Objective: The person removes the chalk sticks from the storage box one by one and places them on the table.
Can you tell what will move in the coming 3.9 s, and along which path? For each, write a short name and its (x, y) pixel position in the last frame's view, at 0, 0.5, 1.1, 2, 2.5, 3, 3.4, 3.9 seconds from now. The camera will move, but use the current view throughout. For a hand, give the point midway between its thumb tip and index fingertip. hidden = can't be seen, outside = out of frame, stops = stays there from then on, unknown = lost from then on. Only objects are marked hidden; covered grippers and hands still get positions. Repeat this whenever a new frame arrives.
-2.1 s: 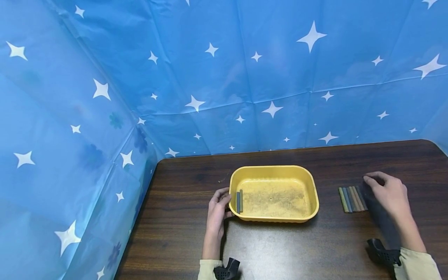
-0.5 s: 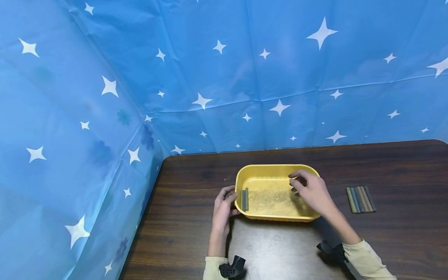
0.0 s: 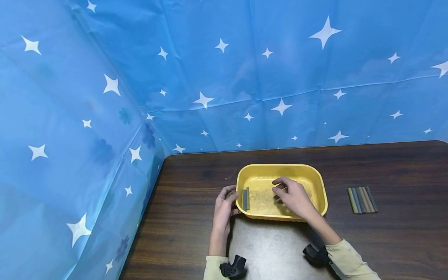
blue-gray chalk stick: (244, 200) (244, 200) (244, 200) (244, 198) (247, 198) (266, 186) (278, 183) (290, 178)
right hand: (264, 183) (248, 188) (240, 190) (237, 190) (241, 190) (257, 177) (267, 173) (279, 169)

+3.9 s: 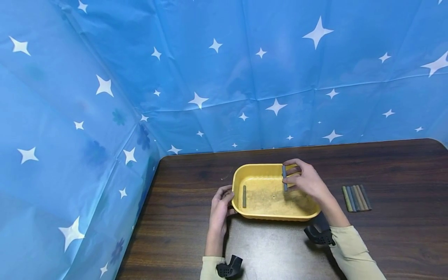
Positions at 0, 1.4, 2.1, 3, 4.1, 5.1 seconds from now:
blue-gray chalk stick: (285, 177) (317, 179) (334, 179) (361, 180) (372, 193) (369, 197)
right hand: (274, 169) (303, 168) (320, 169) (346, 170) (358, 183) (360, 177)

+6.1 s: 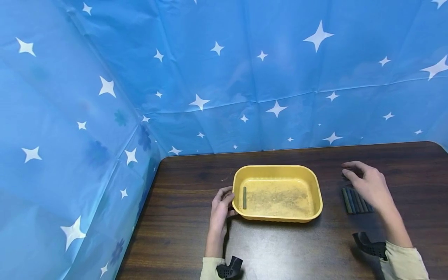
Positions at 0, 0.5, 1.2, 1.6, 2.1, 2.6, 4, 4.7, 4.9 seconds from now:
olive-green chalk stick: (244, 198) (244, 198) (244, 198) (244, 198) (244, 198) (245, 197) (248, 192) (281, 177) (294, 176)
right hand: (330, 166) (310, 164) (273, 172) (252, 182) (241, 186) (238, 186) (240, 184) (270, 167) (282, 166)

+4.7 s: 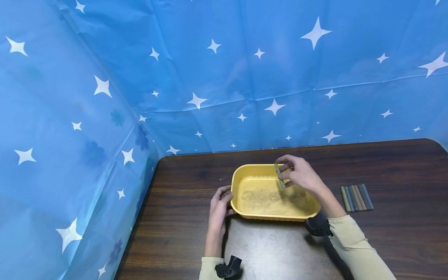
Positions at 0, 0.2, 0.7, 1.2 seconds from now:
olive-green chalk stick: (279, 176) (292, 175) (316, 175) (338, 178)
right hand: (268, 166) (280, 165) (302, 165) (323, 167)

